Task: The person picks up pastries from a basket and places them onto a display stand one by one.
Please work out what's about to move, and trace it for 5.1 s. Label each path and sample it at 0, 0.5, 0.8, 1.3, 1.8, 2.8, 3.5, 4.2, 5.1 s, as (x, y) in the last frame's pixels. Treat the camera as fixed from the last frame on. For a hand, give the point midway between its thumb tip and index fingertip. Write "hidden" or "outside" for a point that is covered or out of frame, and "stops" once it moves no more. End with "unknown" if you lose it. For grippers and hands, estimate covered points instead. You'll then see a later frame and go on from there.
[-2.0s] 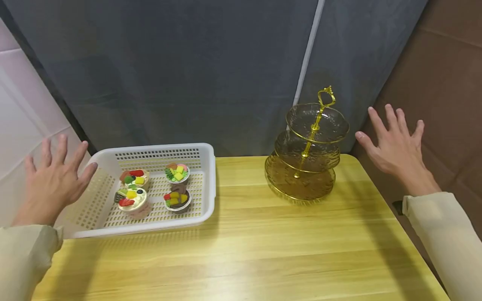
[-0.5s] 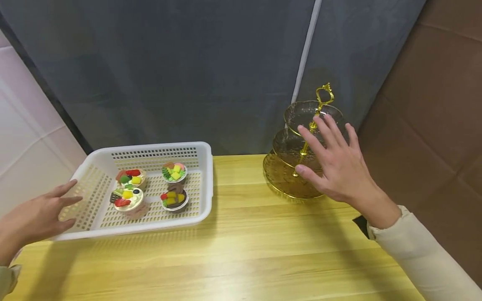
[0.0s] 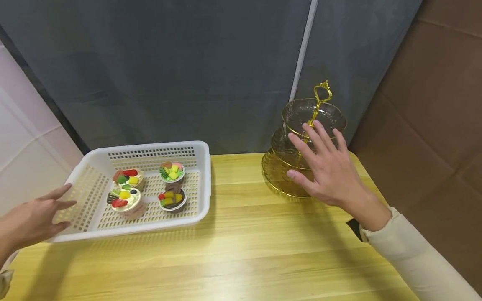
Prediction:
cupcake with green, yellow and pink toppings: (172, 174) (172, 174) (170, 174) (167, 173) (162, 172) (146, 166) stops
right hand: (278, 152) (245, 164) (221, 170) (198, 171) (181, 171) (161, 183) (159, 193) (157, 195) (160, 199)

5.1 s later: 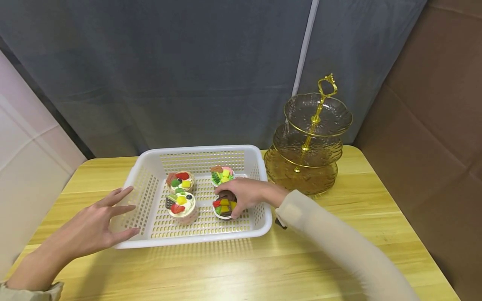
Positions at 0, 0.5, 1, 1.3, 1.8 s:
chocolate cupcake with yellow fruit: (226, 207) (224, 204) (228, 189) (238, 180) (256, 164)
right hand: (214, 204) (212, 202) (216, 187) (225, 178) (244, 162)

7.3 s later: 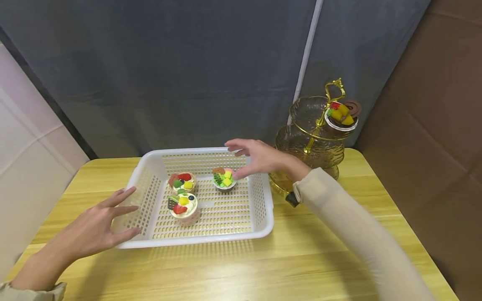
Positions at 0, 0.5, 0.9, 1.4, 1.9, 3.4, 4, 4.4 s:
cupcake with green, yellow and pink toppings: (224, 179) (224, 179) (224, 179) (224, 178) (224, 179) (220, 170) (229, 161) (240, 150)
right hand: (219, 161) (215, 170) (213, 174) (211, 176) (214, 177) (210, 171) (219, 160) (231, 150)

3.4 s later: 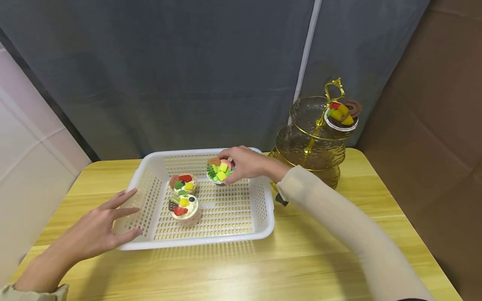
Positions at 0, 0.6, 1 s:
cupcake with green, yellow and pink toppings: (220, 171) (228, 162) (240, 151)
right hand: (210, 172) (219, 161) (230, 151)

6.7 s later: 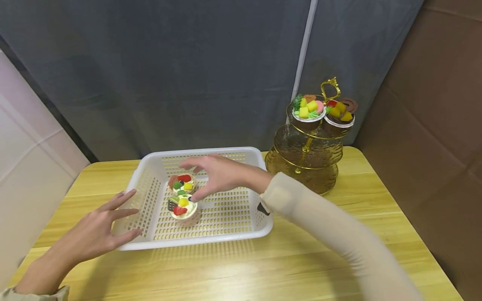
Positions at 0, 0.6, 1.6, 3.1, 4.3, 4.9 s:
cream fruit cupcake in pink cup: (185, 208) (185, 208) (183, 207) (188, 193) (237, 156) (260, 151)
right hand: (176, 182) (172, 202) (171, 208) (178, 192) (226, 156) (249, 151)

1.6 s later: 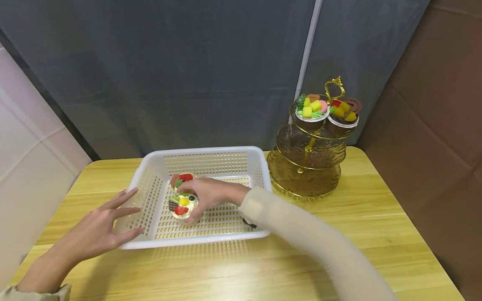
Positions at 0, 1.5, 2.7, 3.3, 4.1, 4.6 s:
cream fruit cupcake in pink cup: (185, 207) (190, 192) (240, 156) (263, 151) (284, 149) (292, 148)
right hand: (173, 207) (180, 191) (229, 155) (251, 151) (273, 148) (282, 145)

